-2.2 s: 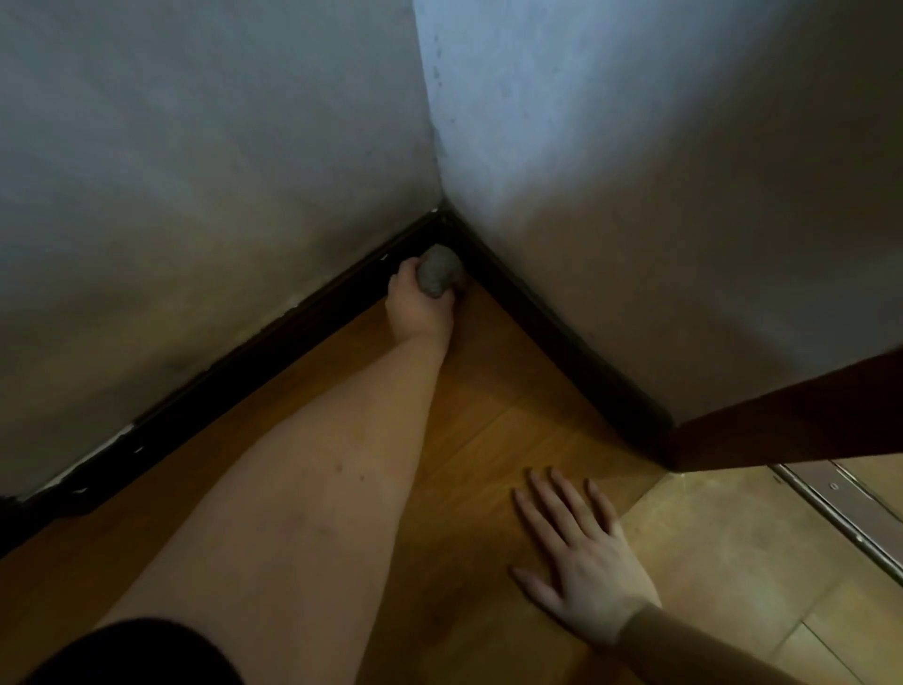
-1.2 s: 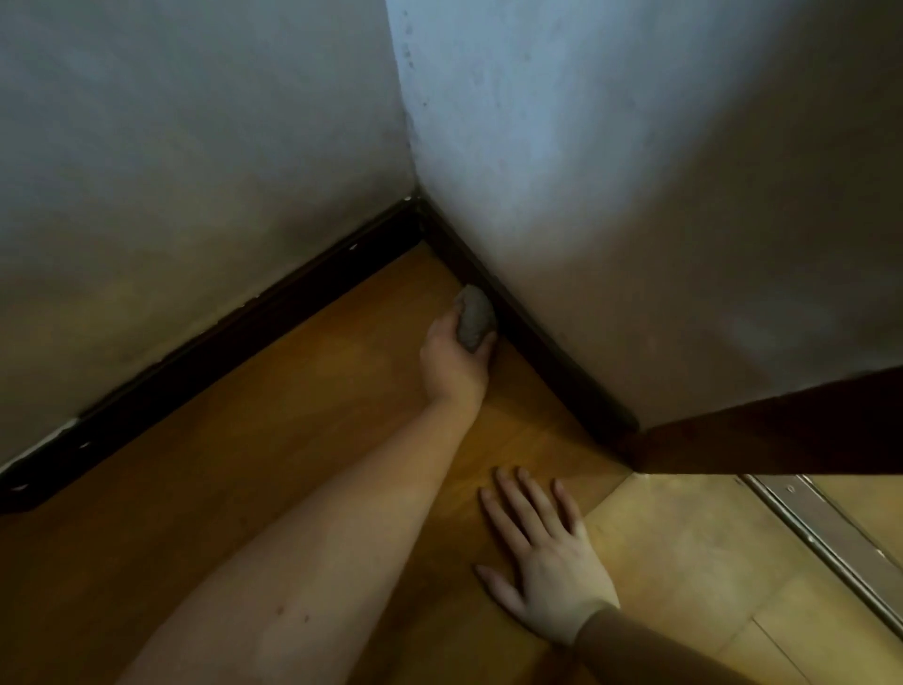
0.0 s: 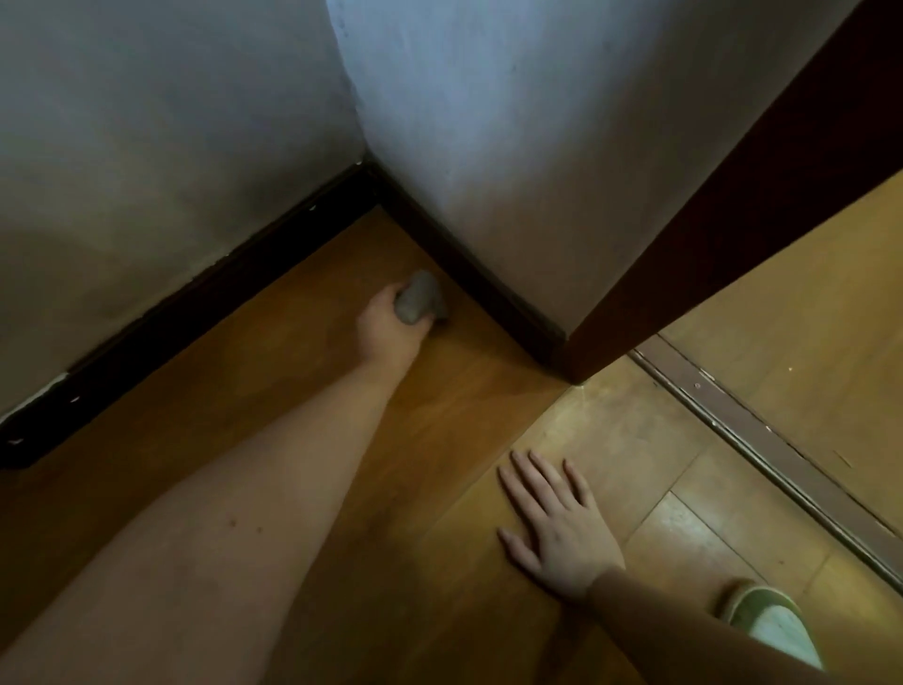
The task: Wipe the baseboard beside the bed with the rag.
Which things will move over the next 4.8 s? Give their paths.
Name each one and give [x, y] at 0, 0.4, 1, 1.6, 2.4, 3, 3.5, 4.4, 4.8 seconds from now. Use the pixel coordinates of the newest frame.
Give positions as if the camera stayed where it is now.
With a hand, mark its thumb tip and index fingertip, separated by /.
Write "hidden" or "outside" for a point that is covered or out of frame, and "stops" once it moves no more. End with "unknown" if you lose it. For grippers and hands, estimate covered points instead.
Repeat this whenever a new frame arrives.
gray folded rag: [419, 298] [480, 326] [488, 352] [375, 194] [431, 247] [528, 346] [509, 369] [375, 205] [410, 245]
left hand: [434, 320]/[408, 290] [493, 347]/[471, 317] [491, 371]/[478, 340] [376, 210]/[361, 182] [443, 265]/[426, 229] [536, 365]/[528, 324] [512, 385]/[510, 351] [383, 220]/[364, 197] [426, 259]/[404, 237]
right hand: [499, 528]/[504, 464] [504, 535]/[506, 473] [508, 536]/[507, 473] [503, 558]/[502, 481] [499, 551]/[501, 478] [502, 537]/[504, 471] [506, 539]/[507, 474] [503, 550]/[501, 479] [499, 552]/[497, 480]

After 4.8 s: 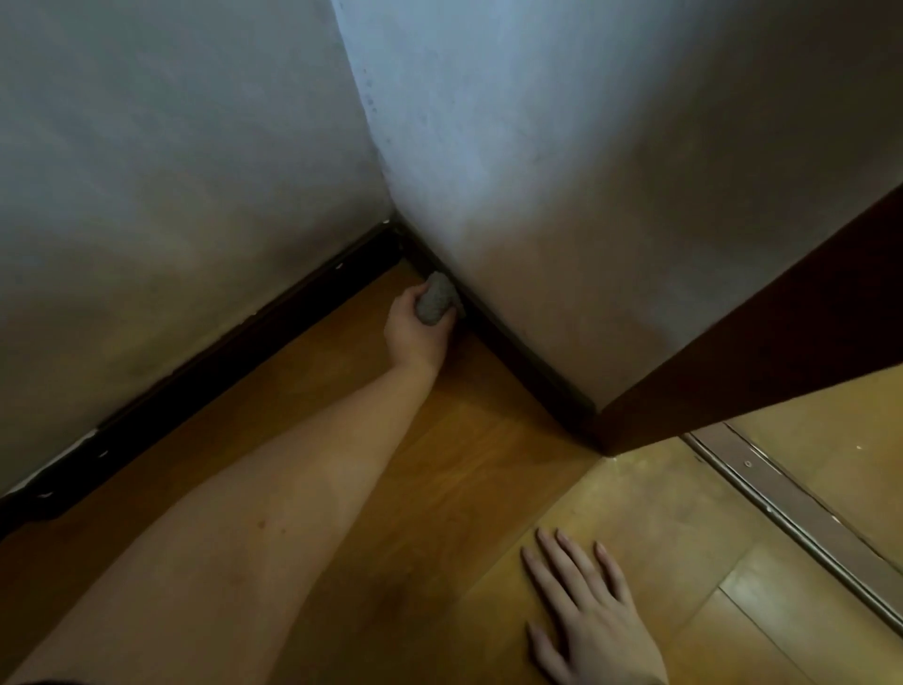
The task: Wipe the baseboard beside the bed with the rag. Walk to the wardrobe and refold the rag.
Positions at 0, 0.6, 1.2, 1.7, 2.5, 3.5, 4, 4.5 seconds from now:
gray folded rag: [436, 298] [544, 417] [563, 457] [422, 557] hidden hidden hidden hidden
left hand: [452, 312]/[430, 289] [564, 434]/[535, 407] [566, 480]/[563, 439] [443, 601]/[427, 515] unknown
right hand: [526, 643]/[525, 555] [530, 632]/[534, 547] [537, 622]/[538, 546] [541, 617]/[538, 539] unknown

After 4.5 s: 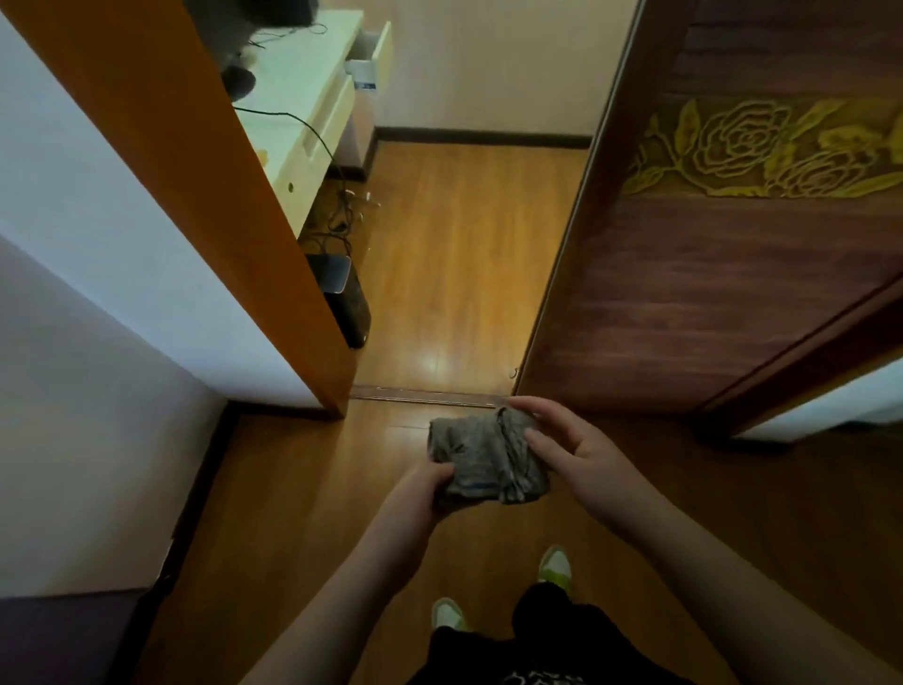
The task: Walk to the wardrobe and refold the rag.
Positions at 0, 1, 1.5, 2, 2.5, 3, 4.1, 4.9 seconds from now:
gray folded rag: [487, 456] [699, 481] [713, 480] [741, 483] [772, 496] [794, 458] [841, 472] [855, 449]
left hand: [458, 466]/[485, 465] [669, 452]/[684, 462] [691, 475]/[705, 456] [727, 492]/[717, 436] [752, 475]/[760, 433] [779, 454]/[783, 422] [812, 478]/[861, 456] [866, 488]/[885, 427]
right hand: [521, 428]/[504, 400] [733, 442]/[707, 441] [756, 483]/[718, 455] [747, 479]/[748, 433] [795, 498]/[753, 454] [805, 454]/[801, 412] [858, 471]/[813, 446] [863, 466]/[841, 416]

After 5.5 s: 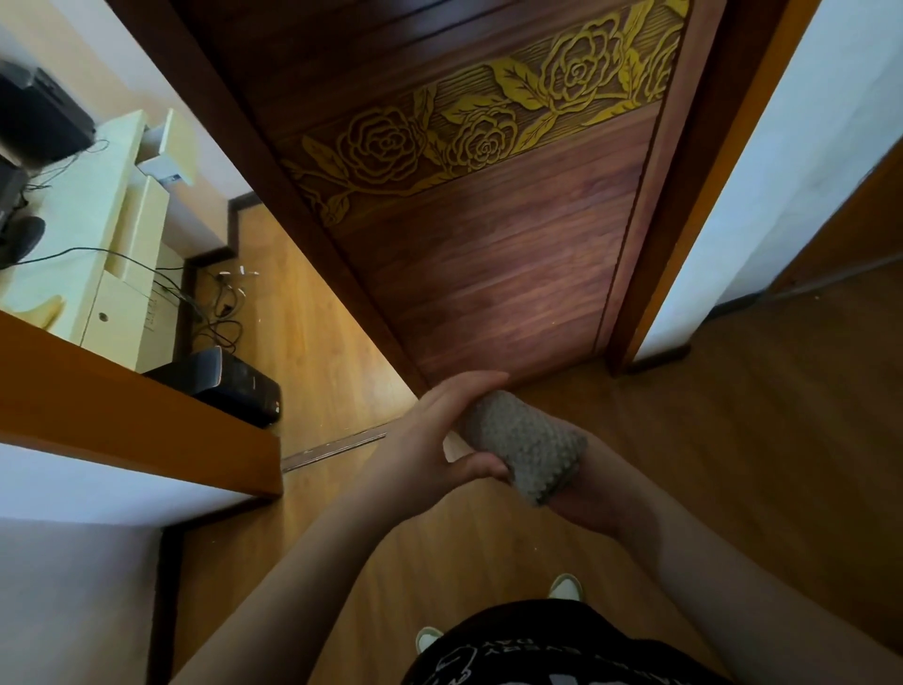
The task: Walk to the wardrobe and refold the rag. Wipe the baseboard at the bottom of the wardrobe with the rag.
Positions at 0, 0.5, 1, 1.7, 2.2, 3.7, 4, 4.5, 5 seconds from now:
gray folded rag: [522, 443] [581, 394] [592, 318] [655, 296] [834, 318] [749, 377] [698, 384] [657, 385] [643, 379]
left hand: [514, 460]/[514, 378] [594, 416]/[553, 364] [585, 332]/[584, 276] [632, 304]/[655, 273] [791, 325]/[833, 287] [663, 386]/[682, 364] [632, 402]/[644, 378] [616, 422]/[634, 395] [614, 424]/[628, 399]

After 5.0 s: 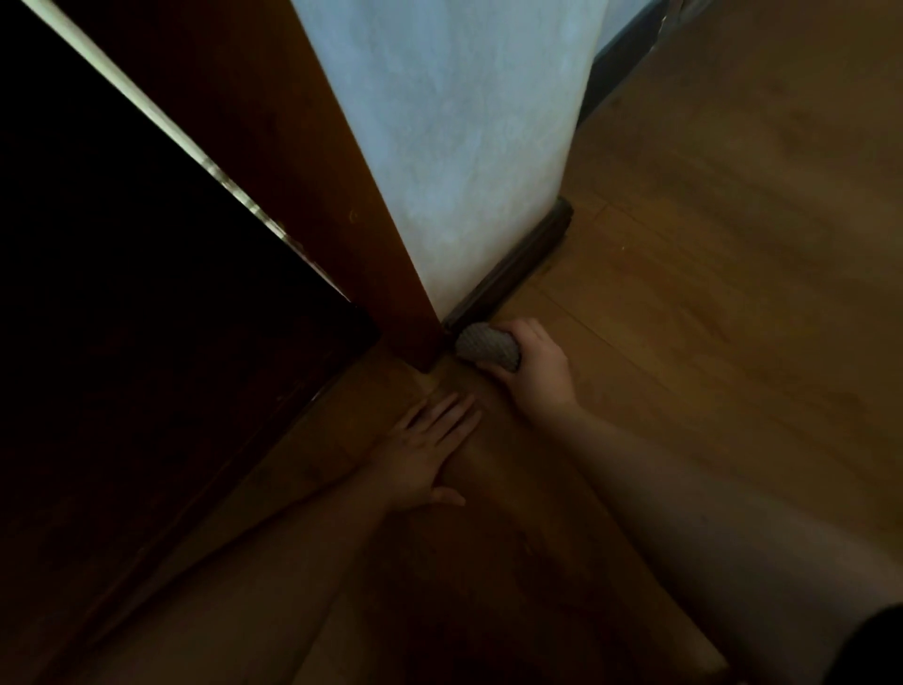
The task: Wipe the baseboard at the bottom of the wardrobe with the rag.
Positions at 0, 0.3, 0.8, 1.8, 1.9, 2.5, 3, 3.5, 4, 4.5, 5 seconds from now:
gray folded rag: [487, 346] [534, 296] [603, 218] [543, 271] [572, 239] [524, 292] [486, 305] [615, 179] [563, 283] [606, 214] [665, 233]
left hand: [468, 502]/[476, 409] [467, 502]/[478, 405] [467, 496]/[479, 399] [465, 504]/[504, 402] [465, 502]/[503, 401] [466, 500]/[504, 401] [464, 503]/[503, 402] [466, 501]/[503, 401] [465, 500]/[503, 402] [464, 500]/[503, 402] [512, 432]/[531, 374]
right hand: [478, 363]/[492, 335] [521, 311]/[538, 288] [589, 230]/[616, 211] [538, 289]/[550, 258] [566, 255]/[582, 227] [513, 312]/[529, 271] [484, 325]/[494, 285] [600, 190]/[634, 168] [549, 300]/[572, 273] [589, 226]/[621, 205] [645, 238]/[681, 223]

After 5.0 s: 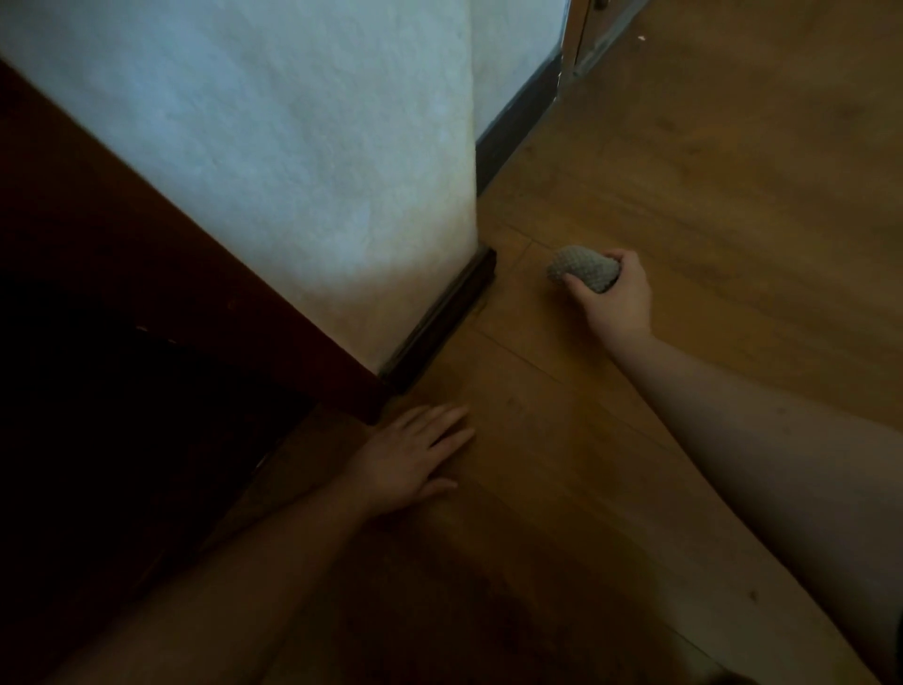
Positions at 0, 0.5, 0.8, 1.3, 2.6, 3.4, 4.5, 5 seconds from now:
gray folded rag: [584, 268] [612, 276] [602, 280] [595, 279] [537, 233] [521, 175] [529, 155] [562, 126]
left hand: [463, 477]/[478, 415] [544, 424]/[525, 327] [543, 430]/[523, 328] [547, 436]/[525, 330] [526, 402]/[528, 302] [522, 402]/[526, 299] stops
right hand: [567, 274]/[597, 258] [599, 284]/[629, 260] [592, 288]/[618, 267] [589, 291]/[611, 268] [540, 251]/[544, 222] [525, 190]/[528, 159] [539, 168]/[530, 135] [562, 140]/[578, 117]

